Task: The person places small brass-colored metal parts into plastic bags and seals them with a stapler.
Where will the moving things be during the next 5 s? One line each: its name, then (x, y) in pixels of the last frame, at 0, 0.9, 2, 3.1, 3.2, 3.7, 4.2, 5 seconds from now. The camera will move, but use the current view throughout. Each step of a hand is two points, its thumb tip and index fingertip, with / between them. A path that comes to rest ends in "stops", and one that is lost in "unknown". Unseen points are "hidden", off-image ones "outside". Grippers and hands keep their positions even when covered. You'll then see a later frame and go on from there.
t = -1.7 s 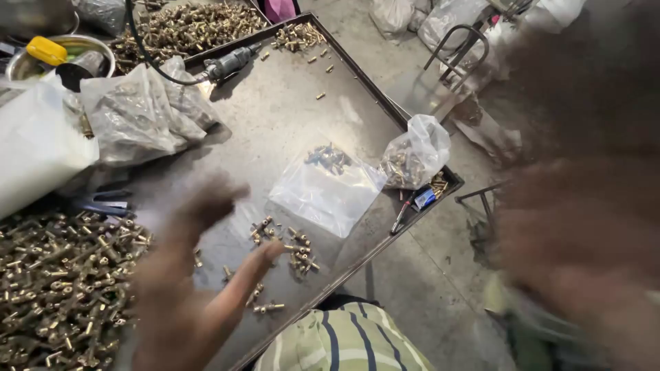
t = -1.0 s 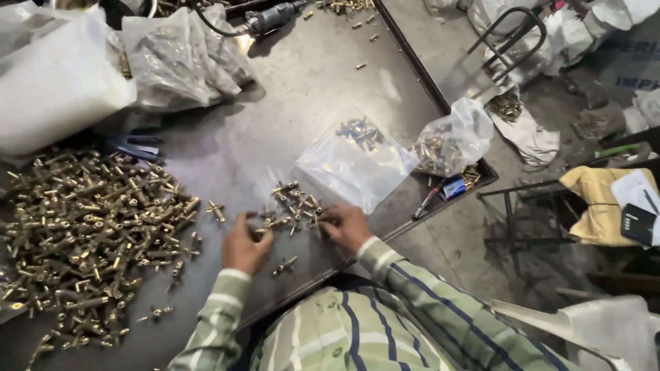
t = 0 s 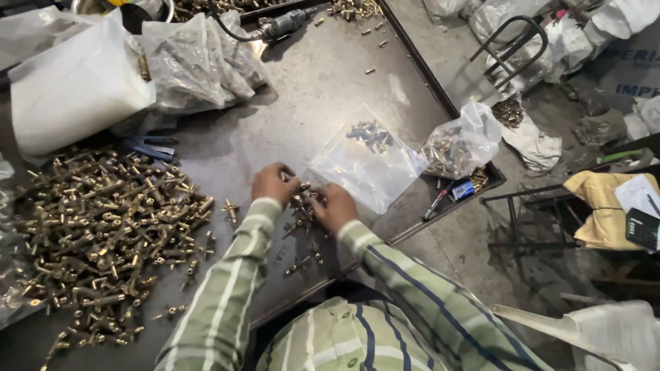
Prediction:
handful of brass fittings: (297, 190) (241, 231) hidden hidden hidden hidden hidden hidden
handful of brass fittings: hidden hidden (326, 220) (276, 236) (274, 232) (325, 194) hidden hidden
handful of brass fittings: hidden hidden hidden hidden hidden hidden (285, 254) (204, 307)
left hand: (297, 179)/(290, 177) (213, 215)/(239, 213) (307, 196)/(304, 190) (260, 216)/(280, 217) (262, 213)/(281, 214) (336, 195)/(323, 186) (294, 255)/(285, 243) (188, 285)/(199, 282)
right hand: (308, 201)/(312, 191) (258, 215)/(264, 205) (362, 188)/(360, 179) (301, 224)/(302, 207) (327, 199)/(325, 186) (372, 154)/(356, 134) (271, 199)/(270, 188) (192, 231)/(199, 218)

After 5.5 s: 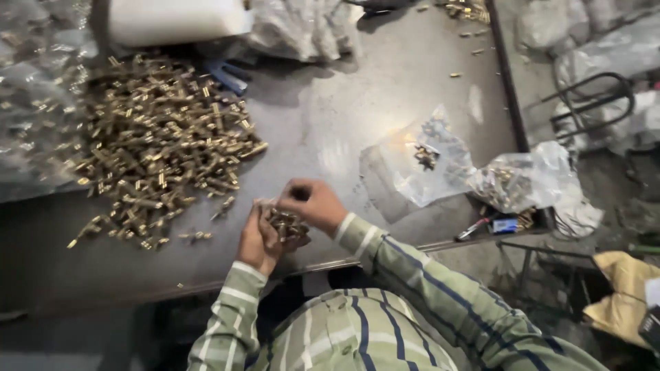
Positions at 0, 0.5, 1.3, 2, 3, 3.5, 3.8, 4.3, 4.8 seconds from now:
handful of brass fittings: (286, 224) (355, 194) hidden hidden hidden hidden hidden hidden hidden
handful of brass fittings: hidden hidden hidden (239, 197) (362, 174) hidden hidden hidden hidden
handful of brass fittings: hidden hidden hidden hidden hidden hidden (271, 154) (285, 136) (358, 191)
left hand: (255, 203)/(281, 203) (335, 181)/(359, 173) (233, 174)/(198, 147) (243, 182)/(243, 182) (351, 148)/(369, 158) (301, 143)/(286, 141) (281, 156)/(272, 147) (287, 137)/(282, 129) (350, 165)/(365, 168)
right hand: (283, 199)/(291, 202) (435, 165)/(424, 145) (313, 153)/(309, 142) (339, 179)/(340, 175) (440, 157)/(423, 136) (352, 177)/(355, 162) (301, 206)/(307, 193) (338, 202)/(342, 189) (430, 179)/(427, 210)

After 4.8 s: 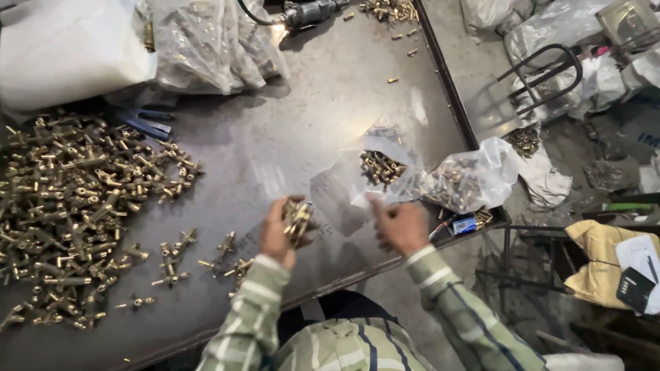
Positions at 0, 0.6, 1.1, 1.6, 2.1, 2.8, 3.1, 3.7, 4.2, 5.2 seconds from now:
clear plastic bag with brass parts: (384, 169) (375, 158) (375, 158) (375, 158) (375, 158) (375, 158) (375, 158) (375, 158) (370, 169) (371, 161)
handful of brass fittings: hidden hidden (111, 271) (160, 251) (242, 244) hidden hidden hidden hidden hidden
handful of brass fittings: (240, 271) (240, 271) (240, 271) (240, 271) (244, 269) (249, 267) (243, 269) (186, 268) (272, 223) hidden
left hand: (284, 196)/(302, 195) (193, 245)/(183, 233) (131, 267)/(120, 263) (175, 264)/(162, 239) (222, 220)/(249, 221) (263, 281)/(240, 241) (245, 278)/(234, 257) (133, 274)/(159, 258) (249, 205)/(266, 204) (131, 267)/(70, 276)
right hand: (368, 197)/(373, 227) (293, 231)/(290, 226) (221, 247)/(218, 226) (211, 241)/(215, 235) (285, 213)/(279, 196) (327, 195)/(324, 184) (243, 213)/(239, 203) (180, 196)/(172, 187) (360, 157)/(345, 148) (214, 187)/(185, 178)

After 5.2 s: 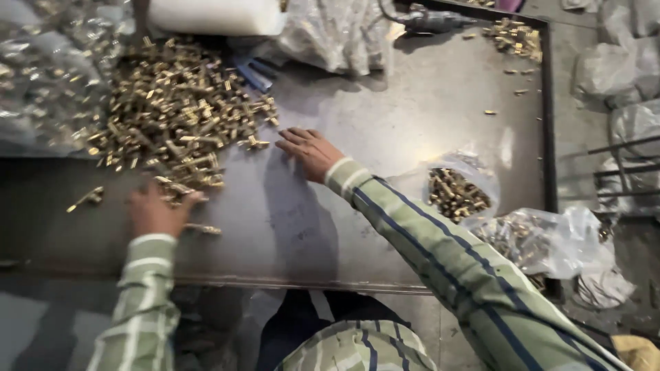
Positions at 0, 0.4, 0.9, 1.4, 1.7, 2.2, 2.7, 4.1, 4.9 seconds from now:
clear plastic bag with brass parts: (458, 192) (458, 192) (458, 192) (458, 192) (458, 192) (455, 202) (449, 205) (468, 207) (515, 203)
handful of brass fittings: (177, 188) (243, 195) (288, 198) (288, 217) (318, 218) hidden hidden hidden hidden
left hand: (201, 198)/(153, 183) (252, 203)/(236, 187) (285, 210)/(288, 194) (272, 197)/(290, 199) (308, 193)/(330, 198) (370, 215)/(363, 206) (261, 245)/(253, 243) (448, 178)/(441, 161) (495, 160)/(490, 150)
right hand: (301, 161)/(281, 142) (339, 169)/(342, 161) (315, 195)/(307, 176) (327, 191)/(330, 182) (378, 218)/(380, 233) (441, 232)/(431, 254) (296, 225)/(295, 212) (457, 236)/(462, 233) (562, 243)/(566, 244)

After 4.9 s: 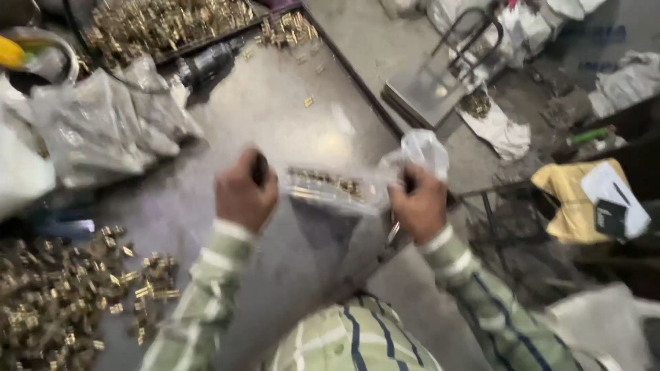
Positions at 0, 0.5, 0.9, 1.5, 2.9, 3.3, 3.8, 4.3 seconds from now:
clear plastic bag with brass parts: (330, 190) (376, 127) (386, 91) (376, 119) (379, 135) stops
empty clear plastic bag: hidden hidden hidden hidden (278, 274) (279, 216) (272, 218) (239, 238)
left hand: (276, 178)/(266, 175) (348, 85)/(341, 125) (395, 90)/(384, 117) (234, 152)/(231, 151) (237, 223)/(242, 217) (236, 206)/(237, 198) (192, 228)/(221, 223) (256, 277)/(258, 273)
right hand: (389, 188)/(395, 183) (415, 78)/(433, 89) (418, 36)/(435, 38) (415, 50)/(422, 50) (308, 226)/(316, 216) (280, 275)/(274, 255) (271, 248)/(291, 251) (259, 246)/(284, 261)

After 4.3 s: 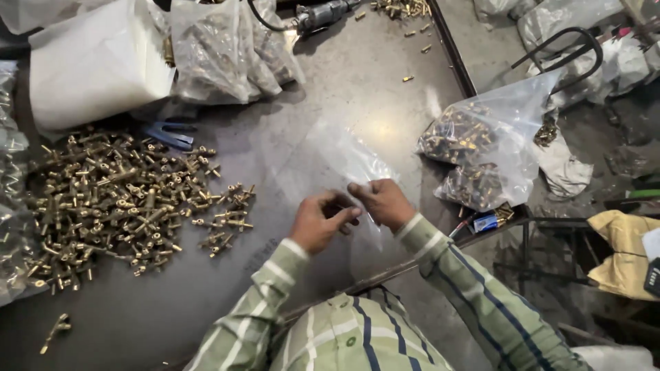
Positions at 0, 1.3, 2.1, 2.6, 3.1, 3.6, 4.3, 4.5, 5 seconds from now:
empty clear plastic bag: (340, 173) (291, 224) (343, 198) (365, 156) (342, 161) (346, 153) (337, 185) stops
left hand: (351, 209)/(351, 208) (304, 272)/(291, 260) (354, 200)/(353, 172) (370, 179)/(363, 140) (366, 188)/(364, 151) (310, 184)/(313, 172) (292, 190)/(291, 188) (318, 216)/(301, 183) (288, 214)/(283, 194)
right hand: (352, 187)/(368, 207) (329, 227)/(313, 199) (377, 217)/(379, 188) (409, 197)/(418, 185) (378, 208)/(386, 190) (391, 182)/(396, 174) (380, 206)/(377, 208) (358, 217)/(374, 213) (383, 228)/(390, 207)

